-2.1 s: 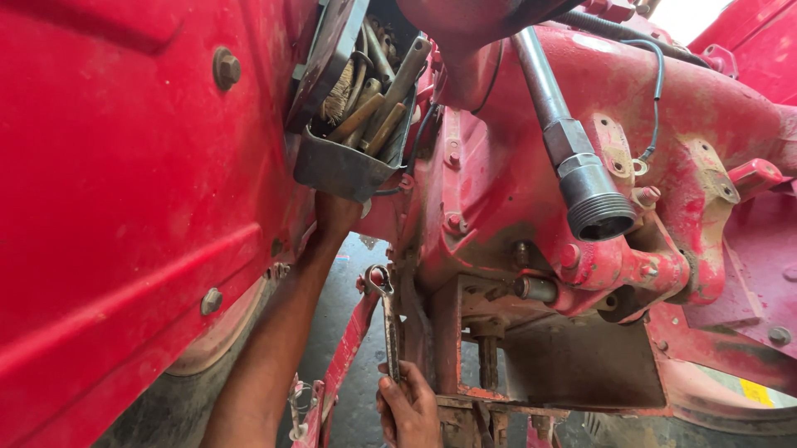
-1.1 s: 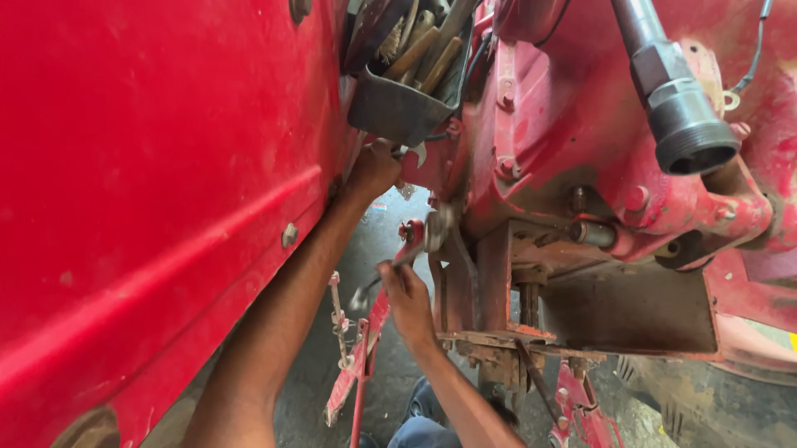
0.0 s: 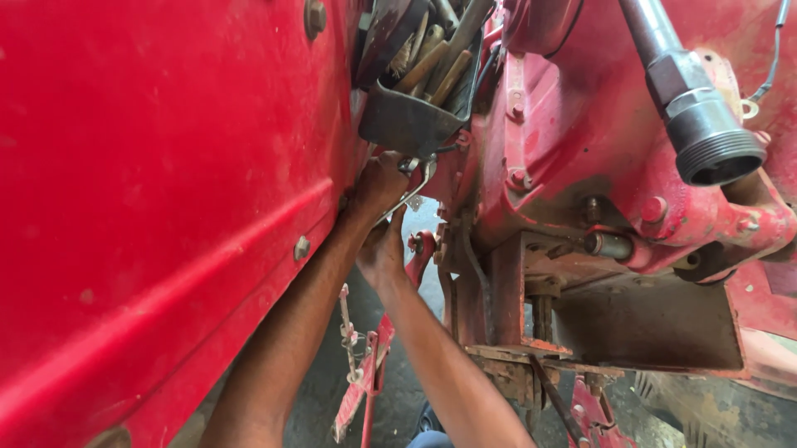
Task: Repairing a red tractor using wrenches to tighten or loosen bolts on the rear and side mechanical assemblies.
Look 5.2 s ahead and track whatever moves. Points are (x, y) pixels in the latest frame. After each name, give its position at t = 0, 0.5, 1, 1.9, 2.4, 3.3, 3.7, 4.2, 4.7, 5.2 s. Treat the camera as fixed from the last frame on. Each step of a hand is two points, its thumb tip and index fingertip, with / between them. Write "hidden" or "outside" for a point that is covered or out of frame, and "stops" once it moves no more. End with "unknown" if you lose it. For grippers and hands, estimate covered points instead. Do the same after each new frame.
large ring spanner: (390, 214) (386, 215) (386, 213) (370, 233) (370, 231) (385, 235) (388, 235) (383, 239) (389, 278) (360, 336)
slim ring spanner: hidden hidden (305, 277) (318, 305) (327, 310) (339, 304) (348, 309) (344, 318) (372, 328) (349, 374)
left hand: (407, 166)/(409, 157) (402, 160)/(400, 151) (366, 243)/(373, 215) (332, 256)/(333, 285) (330, 260)/(334, 274) (346, 266)/(348, 281) (348, 269)/(352, 289) (358, 274)/(350, 272) (385, 304)/(379, 296) (359, 364)/(351, 354)
right hand: (404, 205)/(359, 195) (404, 206)/(368, 208) (396, 211)/(372, 211) (346, 254)/(334, 276) (343, 257)/(318, 261) (357, 264)/(342, 273) (364, 268)/(352, 282) (358, 293)/(338, 293) (411, 274)/(401, 277) (389, 292)/(396, 285)

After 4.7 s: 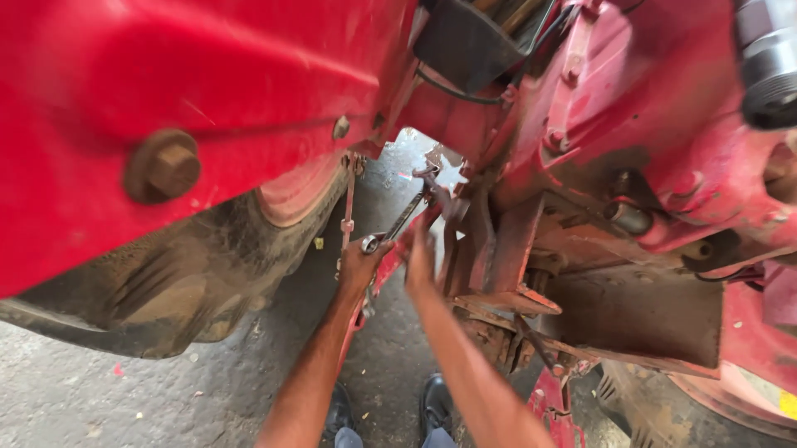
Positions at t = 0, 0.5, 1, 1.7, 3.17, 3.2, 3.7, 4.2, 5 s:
large ring spanner: (401, 221) (358, 271) (382, 346) (399, 349) (359, 312) (358, 312) hidden hidden hidden
open-ended wrench: (482, 93) (482, 93) (482, 93) (482, 93) (384, 251) (384, 248) (361, 310) outside hidden
slim ring spanner: (371, 268) (339, 304) (338, 394) (366, 332) (311, 326) stops
left hand: (391, 244)/(386, 236) (352, 296)/(346, 286) (353, 377)/(353, 375) (383, 363)/(381, 353) (357, 335)/(352, 335) (357, 335)/(352, 335) unknown
right hand: (422, 224)/(411, 227) (393, 242)/(401, 237) (369, 347)/(367, 348) (397, 358)/(394, 361) (380, 260)/(392, 250) (380, 261)/(391, 253) unknown

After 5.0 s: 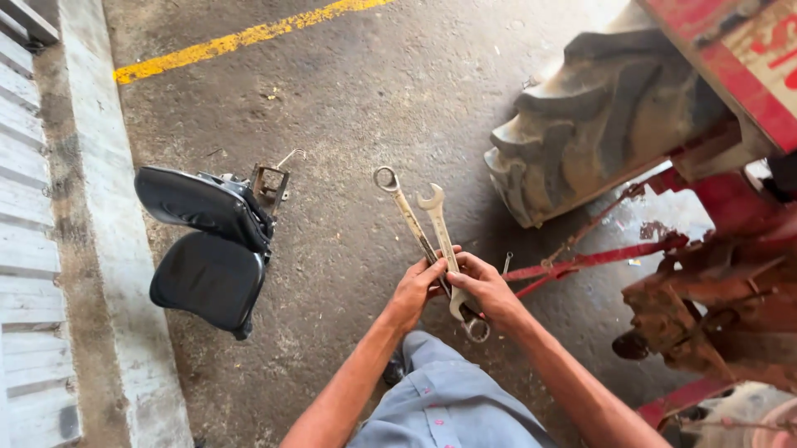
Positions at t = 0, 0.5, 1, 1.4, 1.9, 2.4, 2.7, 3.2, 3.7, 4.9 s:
large ring spanner: (426, 246) (423, 66) outside outside outside outside outside outside outside outside
open-ended wrench: (446, 249) (501, 8) outside outside outside outside outside outside outside outside
left hand: (438, 259)/(453, 249) (432, 98)/(439, 102) outside outside outside outside outside outside outside outside
right hand: (449, 274)/(440, 266) (489, 114)/(486, 109) outside outside outside outside outside outside outside outside

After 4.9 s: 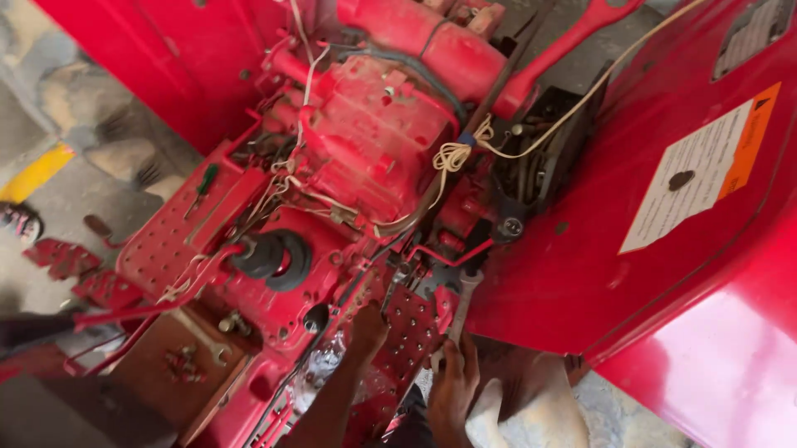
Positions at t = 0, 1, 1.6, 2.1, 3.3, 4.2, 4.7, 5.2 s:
large ring spanner: (387, 302) (385, 322) (384, 340) hidden hidden hidden (399, 260) hidden
open-ended wrench: (460, 314) (479, 208) (481, 207) (480, 206) hidden hidden hidden hidden
left hand: (384, 313)/(375, 310) (397, 308)/(381, 302) (455, 220)/(455, 220) (488, 204)/(490, 210) (491, 218)/(488, 220) (486, 215)/(485, 210) stops
right hand: (447, 347)/(449, 333) (486, 221)/(483, 218) (475, 226)/(472, 224) (489, 227)/(490, 225) (477, 183)/(472, 184) (495, 228)/(486, 220) (393, 312)/(400, 298) (398, 331)/(395, 323)

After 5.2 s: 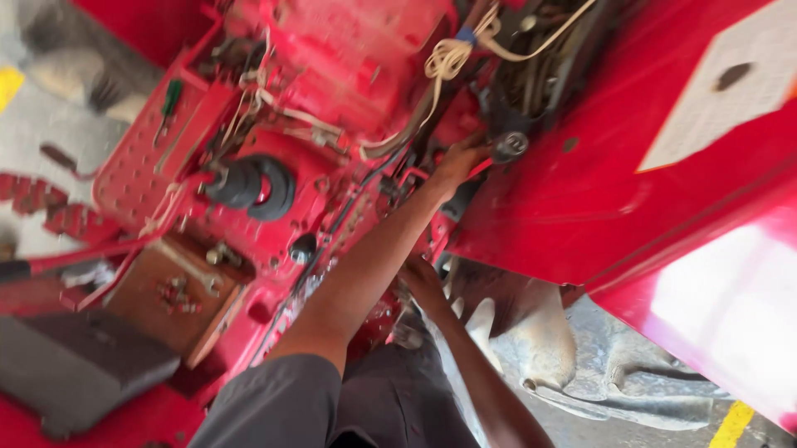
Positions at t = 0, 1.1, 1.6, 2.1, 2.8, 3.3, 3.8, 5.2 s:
large ring spanner: hidden (456, 367) (451, 391) outside outside outside hidden outside
crumpled clear plastic bag: hidden hidden (315, 295) (319, 320) outside outside outside outside
left hand: (495, 145)/(496, 132) (471, 141)/(473, 147) (422, 165)/(422, 159) (367, 300)/(350, 272) (560, 425)/(552, 399) outside outside outside
right hand: (402, 269)/(399, 260) (449, 382)/(448, 381) (447, 368)/(445, 367) (469, 441)/(468, 436) outside outside unknown

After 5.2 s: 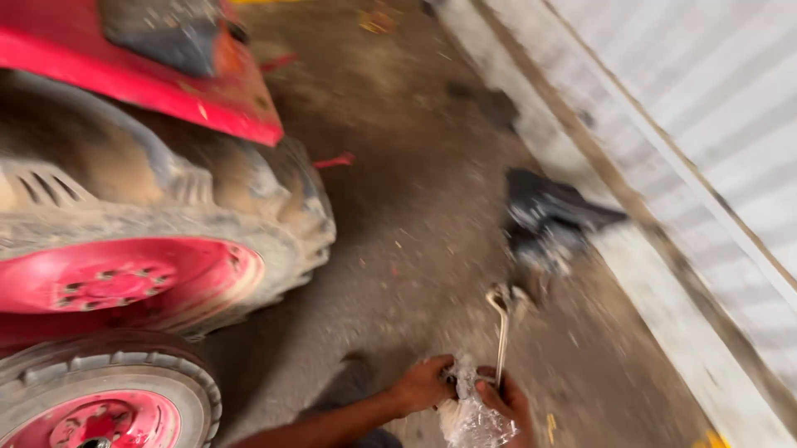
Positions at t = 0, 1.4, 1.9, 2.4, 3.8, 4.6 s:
large ring spanner: (501, 355) outside outside outside outside outside
crumpled clear plastic bag: (473, 413) outside outside outside hidden hidden
left hand: (457, 395)/(458, 382) outside outside outside outside outside
right hand: (482, 356)/(478, 349) outside unknown

